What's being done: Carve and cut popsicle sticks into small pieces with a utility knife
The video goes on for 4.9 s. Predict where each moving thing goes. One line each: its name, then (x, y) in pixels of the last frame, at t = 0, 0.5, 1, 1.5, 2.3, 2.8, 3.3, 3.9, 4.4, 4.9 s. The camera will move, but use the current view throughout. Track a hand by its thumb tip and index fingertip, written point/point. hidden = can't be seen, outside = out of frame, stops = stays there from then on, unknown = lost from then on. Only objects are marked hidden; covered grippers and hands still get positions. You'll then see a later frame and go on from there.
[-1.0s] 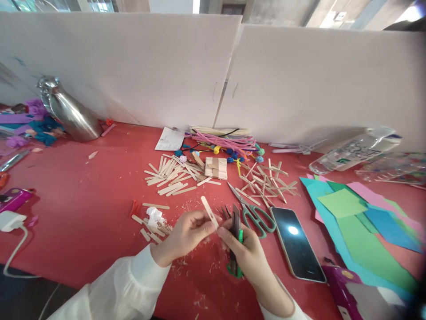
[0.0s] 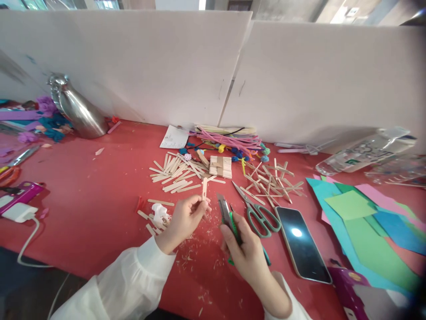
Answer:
wooden popsicle stick: (204, 190) (208, 193) (208, 195) (209, 199) (205, 193) (207, 194) (207, 194) (230, 217) stops
green utility knife: (230, 226) (226, 229) (227, 230) (226, 233) (224, 231) (225, 230) (225, 231) (251, 219) (256, 219) (258, 217)
left hand: (207, 202)/(208, 209) (207, 204)/(206, 215) (209, 204)/(207, 214) (208, 206)/(208, 215) (208, 202)/(205, 215) (207, 205)/(209, 214) (207, 205)/(207, 217) (226, 221)/(219, 236) (220, 214)/(212, 228) (222, 224)/(218, 229)
right hand: (224, 228)/(223, 217) (226, 232)/(218, 219) (228, 234)/(219, 218) (225, 236)/(218, 225) (219, 234)/(217, 236) (224, 234)/(218, 226) (219, 232)/(217, 235) (240, 213)/(243, 217) (244, 212)/(247, 215) (245, 214)/(247, 213)

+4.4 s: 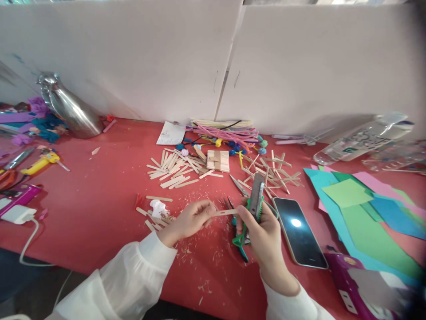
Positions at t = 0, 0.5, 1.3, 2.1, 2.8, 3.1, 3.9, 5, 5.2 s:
wooden popsicle stick: (226, 212) (226, 210) (205, 186) (208, 190) stops
green utility knife: (252, 210) (253, 208) (224, 219) stops
left hand: (217, 207)/(209, 222) (218, 217)/(215, 222) (206, 198)/(203, 201) stops
right hand: (239, 204)/(243, 206) (241, 206)/(243, 205) (223, 221)/(217, 209) (225, 224)/(218, 211) (219, 221)/(216, 220) stops

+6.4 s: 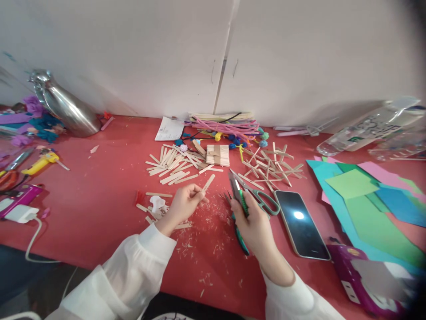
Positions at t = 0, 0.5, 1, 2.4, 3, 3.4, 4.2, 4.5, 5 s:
wooden popsicle stick: (208, 184) (224, 209) (209, 180) (210, 183) (209, 182) (206, 179) (211, 184) (210, 184) (206, 180)
green utility knife: (240, 201) (246, 206) (231, 210) (220, 221) (218, 231) (225, 226) (221, 224) (221, 231) (224, 221)
left hand: (204, 193)/(203, 199) (221, 211)/(216, 219) (206, 188)/(207, 195) (204, 194)/(205, 201) (203, 193)/(207, 195) (205, 189)/(206, 196) (203, 193)/(206, 196) (203, 193)/(207, 195) (208, 190)/(209, 194)
right hand: (232, 202)/(232, 199) (234, 196)/(241, 209) (224, 208)/(226, 206) (214, 218)/(217, 223) (211, 214)/(215, 223) (217, 210)/(221, 220) (211, 217)/(219, 224) (211, 216)/(217, 226) (218, 209)/(222, 218)

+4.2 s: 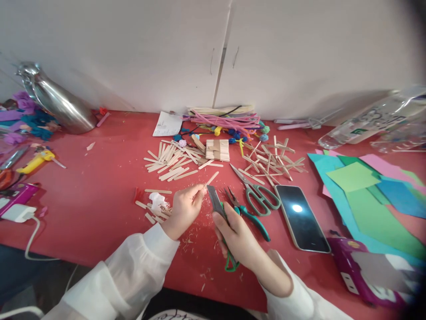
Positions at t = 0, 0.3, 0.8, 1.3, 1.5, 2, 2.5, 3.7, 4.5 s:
wooden popsicle stick: (211, 180) (210, 180) (206, 175) (220, 189) (223, 195) (217, 195) (200, 175) (201, 171) (201, 175)
green utility knife: (222, 220) (222, 227) (226, 217) (244, 192) (243, 194) (240, 184) (223, 195) (218, 200) (214, 213)
left hand: (204, 189)/(207, 192) (203, 189)/(207, 191) (208, 186)/(209, 190) (220, 200)/(213, 204) (221, 204)/(215, 211) (219, 200)/(221, 207) (204, 178)/(204, 181) (201, 179)/(201, 182) (196, 180)/(199, 183)
right hand: (212, 213)/(220, 220) (212, 212)/(218, 223) (219, 205)/(223, 214) (230, 191)/(235, 190) (230, 191)/(236, 188) (226, 184)/(230, 178) (217, 198)/(217, 188) (219, 205)/(214, 188) (207, 209)/(204, 195)

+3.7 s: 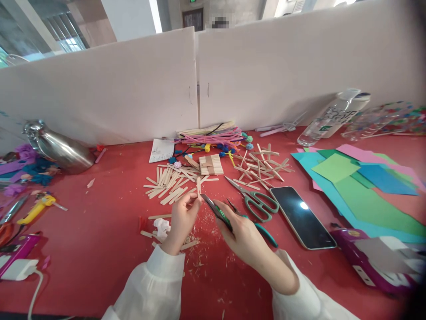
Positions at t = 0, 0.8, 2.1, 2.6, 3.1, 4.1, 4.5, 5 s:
wooden popsicle stick: (199, 189) (200, 193) (199, 194) (195, 188) (222, 217) (202, 187) stops
green utility knife: (220, 215) (219, 230) (218, 227) (217, 233) (239, 208) (219, 214) (220, 215) (222, 225)
left hand: (201, 198)/(201, 200) (196, 200)/(199, 202) (197, 199)/(201, 201) (199, 197)/(201, 200) (221, 217)/(219, 220) (201, 197)/(202, 201) stops
right hand: (222, 220)/(214, 204) (211, 226)/(207, 213) (213, 229)/(207, 211) (212, 223)/(204, 215) (227, 205)/(226, 198) (219, 217)/(217, 218) (219, 217)/(219, 222) (215, 215)/(219, 223)

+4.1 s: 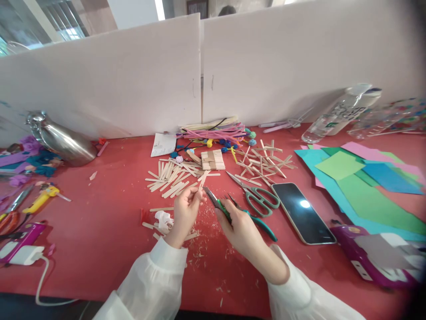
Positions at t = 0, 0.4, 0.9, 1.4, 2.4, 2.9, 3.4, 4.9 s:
wooden popsicle stick: (203, 180) (204, 182) (202, 181) (202, 182) (209, 187) (210, 185) (225, 204) (199, 190)
green utility knife: (220, 207) (220, 209) (223, 218) (220, 210) (217, 210) (233, 198) (244, 196) (218, 208)
left hand: (202, 190)/(203, 195) (201, 192)/(203, 197) (202, 191)/(202, 196) (202, 191)/(203, 194) (201, 196)/(204, 200) (207, 194)/(207, 200) (224, 210)/(222, 211) (195, 186)/(194, 191)
right hand: (220, 210)/(217, 211) (219, 211)/(219, 215) (215, 208)/(219, 216) (217, 212)/(217, 215) (225, 217)/(221, 215) (224, 200)/(227, 205) (232, 195)/(238, 197) (217, 211)/(217, 214)

